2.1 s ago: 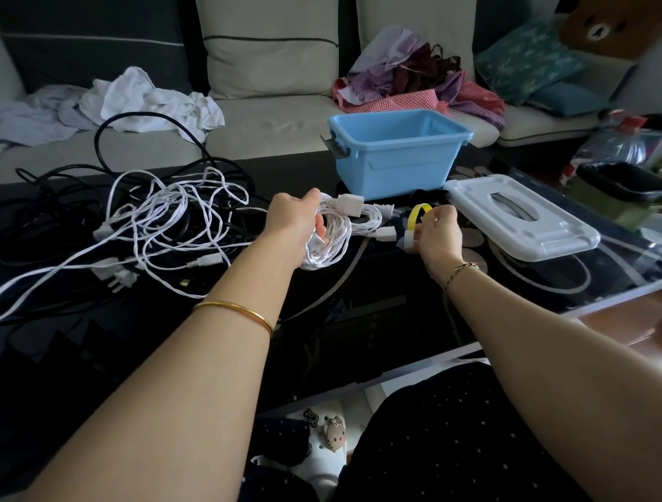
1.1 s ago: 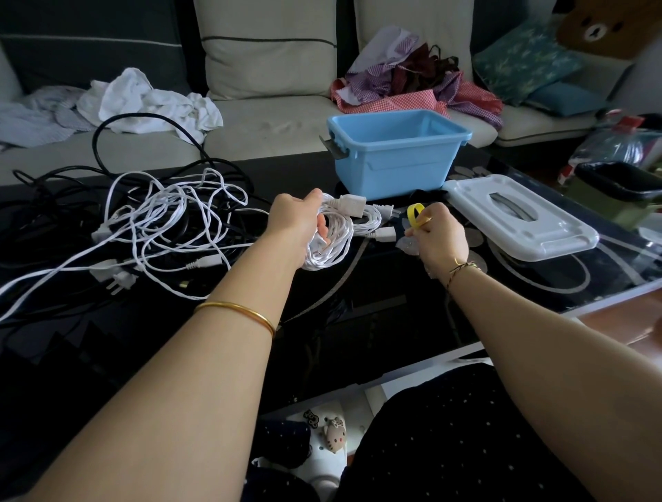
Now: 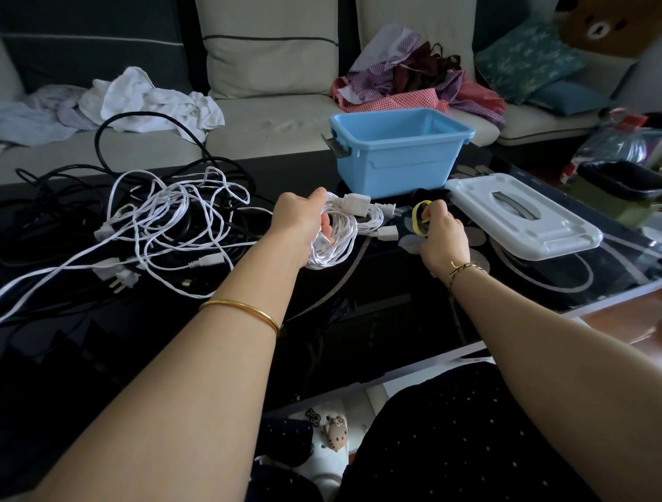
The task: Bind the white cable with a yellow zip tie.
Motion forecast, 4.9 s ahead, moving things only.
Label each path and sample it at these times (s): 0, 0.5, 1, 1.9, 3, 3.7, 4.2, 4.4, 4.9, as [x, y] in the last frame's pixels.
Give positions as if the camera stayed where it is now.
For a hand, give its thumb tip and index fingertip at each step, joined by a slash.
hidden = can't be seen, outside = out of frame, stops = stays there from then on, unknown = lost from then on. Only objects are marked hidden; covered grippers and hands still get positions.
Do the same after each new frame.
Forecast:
coiled white cable: [332, 233] [331, 233] [333, 233] [329, 232] [332, 233] [331, 233] [298, 233] [282, 240] [278, 249]
yellow cable tie: [419, 217] [422, 226] [422, 225] [427, 217] [464, 197] [450, 192] [348, 225] [320, 200] [293, 172]
white cable tie: hidden hidden hidden hidden [444, 224] [422, 220] stops
left hand: [321, 192]/[324, 222] [319, 190]/[323, 220] [320, 191]/[325, 222] [316, 190]/[321, 223] [320, 190]/[325, 219] [318, 190]/[324, 220] [282, 188]/[292, 221] [281, 178]/[276, 222] [291, 201]/[295, 212]
right hand: [426, 239]/[426, 218] [446, 242]/[435, 220] [437, 234]/[436, 227] [428, 232]/[429, 223] [443, 202]/[449, 199] [439, 203]/[438, 203] [341, 229]/[352, 236] [316, 205]/[321, 212] [296, 198]/[294, 200]

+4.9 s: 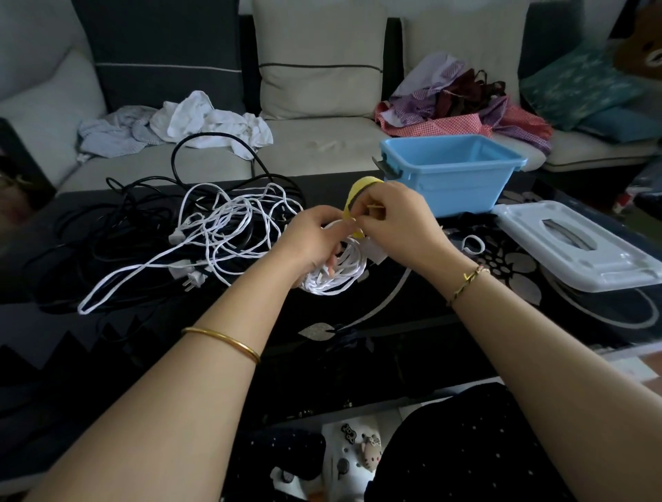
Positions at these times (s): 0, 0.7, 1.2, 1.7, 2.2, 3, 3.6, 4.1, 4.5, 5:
coiled white cable: [337, 262] [354, 274] [359, 269] [363, 268] [361, 264] [362, 264] [365, 263] [363, 258] [359, 255] [356, 254]
yellow cable tie: [358, 193] [402, 184] [388, 202] [385, 225] [386, 224] [392, 210] [390, 201] [383, 200] [372, 206] [371, 222]
left hand: [353, 219]/[356, 230] [383, 238]/[371, 233] [381, 228]/[366, 234] [388, 222]/[374, 227] [381, 211]/[380, 223] [390, 232]/[386, 228] [381, 217]/[376, 222] [370, 209]/[362, 221] [367, 215]/[365, 226] [359, 214]/[360, 223]
right hand: [358, 217]/[357, 218] [380, 201]/[384, 203] [360, 227]/[370, 231] [368, 237]/[365, 242] [365, 226]/[366, 236] [381, 227]/[380, 227] [385, 185]/[386, 200] [381, 184]/[383, 203] [362, 200]/[367, 211] [361, 222]/[365, 220]

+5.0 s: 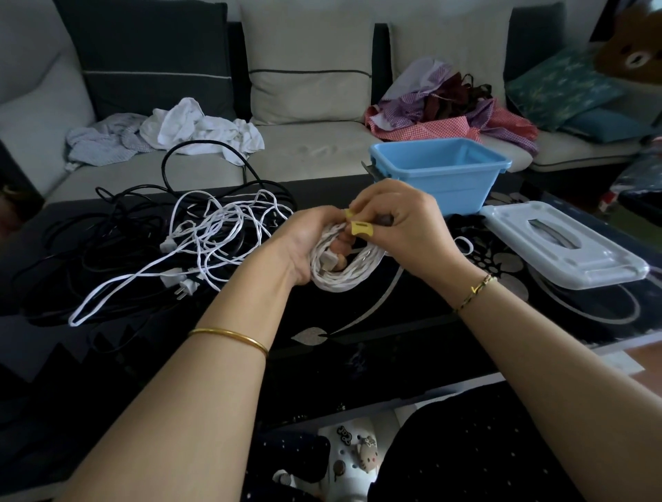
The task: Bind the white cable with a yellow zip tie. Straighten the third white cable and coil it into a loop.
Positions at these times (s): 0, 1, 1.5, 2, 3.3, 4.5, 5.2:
coiled white cable: [346, 259] [346, 257] [350, 264] [354, 262] [369, 294] [414, 224] [414, 224]
yellow cable tie: [360, 227] [362, 247] [360, 250] hidden [388, 263] [432, 231] [432, 231]
left hand: [349, 219]/[349, 228] [360, 216]/[351, 229] [366, 223]/[359, 229] [377, 216]/[364, 222] [392, 265]/[379, 260] [269, 233]/[281, 223] [220, 281]/[231, 269]
right hand: [350, 227]/[354, 226] [356, 225]/[359, 204] [352, 242]/[358, 208] [365, 232]/[372, 206] [377, 271]/[385, 268] [344, 213]/[342, 208] [259, 270]/[251, 269]

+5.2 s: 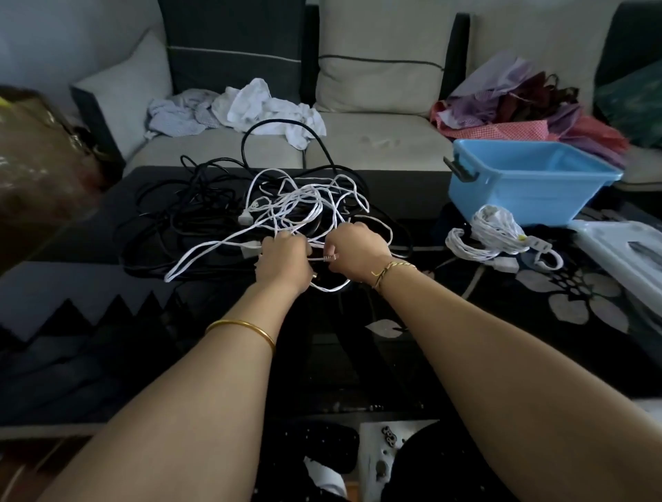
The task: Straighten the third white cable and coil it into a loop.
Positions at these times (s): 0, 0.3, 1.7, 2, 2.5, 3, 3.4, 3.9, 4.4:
long loose white cable: [303, 216] [326, 220] [355, 220] [365, 232] [358, 231] [366, 224] [337, 225] [372, 235] [378, 236]
left hand: [297, 259]/[306, 249] [293, 217]/[293, 215] [383, 250]/[395, 241] [364, 211]/[365, 207] [354, 230]/[360, 228] [366, 186]/[374, 180] [308, 181]/[305, 167] [374, 215]/[370, 183] [392, 195]/[420, 202]
right hand: [335, 253]/[326, 252] [369, 195]/[364, 195] [387, 215]/[383, 204] [371, 219]/[375, 212] [382, 205]/[372, 214] [407, 194]/[398, 215] [356, 258]/[349, 275] [386, 191]/[388, 200] [406, 178]/[406, 191]

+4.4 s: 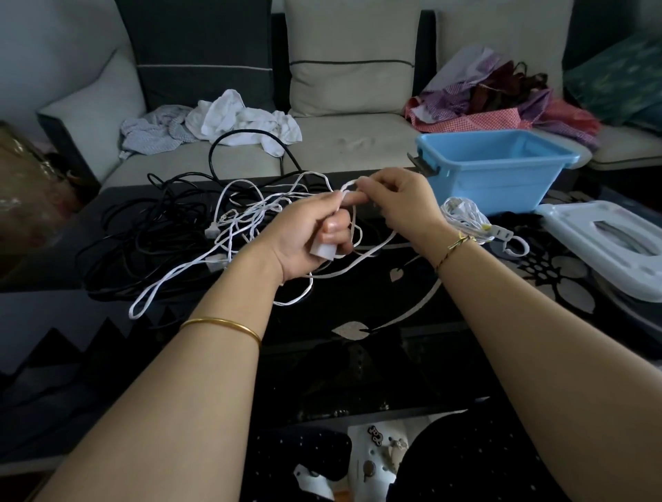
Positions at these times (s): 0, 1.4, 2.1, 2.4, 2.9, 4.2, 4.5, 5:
long loose white cable: [330, 240] [318, 233] [312, 208] [296, 206] [320, 203] [306, 206] [285, 200] [269, 196]
left hand: [342, 197]/[370, 202] [316, 209]/[322, 200] [307, 162]/[316, 157] [271, 167]/[282, 166] [311, 179]/[320, 187] [289, 162]/[322, 159] [250, 148]/[280, 135] [233, 151]/[242, 150]
right hand: [357, 179]/[359, 191] [345, 182]/[346, 195] [327, 231]/[317, 245] [314, 266]/[302, 274] [345, 214]/[348, 222] [318, 212]/[321, 229] [322, 211]/[318, 233] [334, 218]/[333, 233]

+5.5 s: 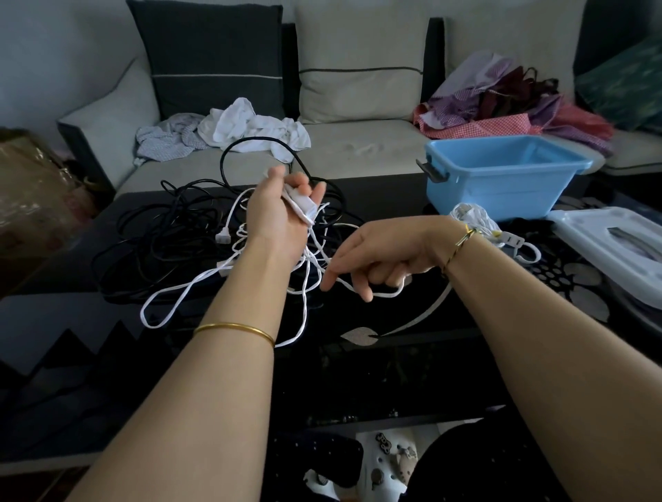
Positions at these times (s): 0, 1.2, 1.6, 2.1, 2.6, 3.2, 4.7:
long loose white cable: [303, 211] [348, 247] [323, 211] [288, 202] [295, 198] [321, 194] [326, 217]
left hand: [284, 167]/[293, 172] [382, 203]/[392, 214] [322, 162]/[349, 162] [260, 158]/[282, 144] [275, 165]/[281, 163] [327, 195]/[327, 195] [327, 177]/[351, 178]
right hand: [332, 265]/[327, 288] [381, 202]/[385, 189] [347, 204]/[347, 220] [342, 206]/[341, 232] [334, 245]/[319, 257] [359, 224]/[353, 224] [368, 221]/[360, 237]

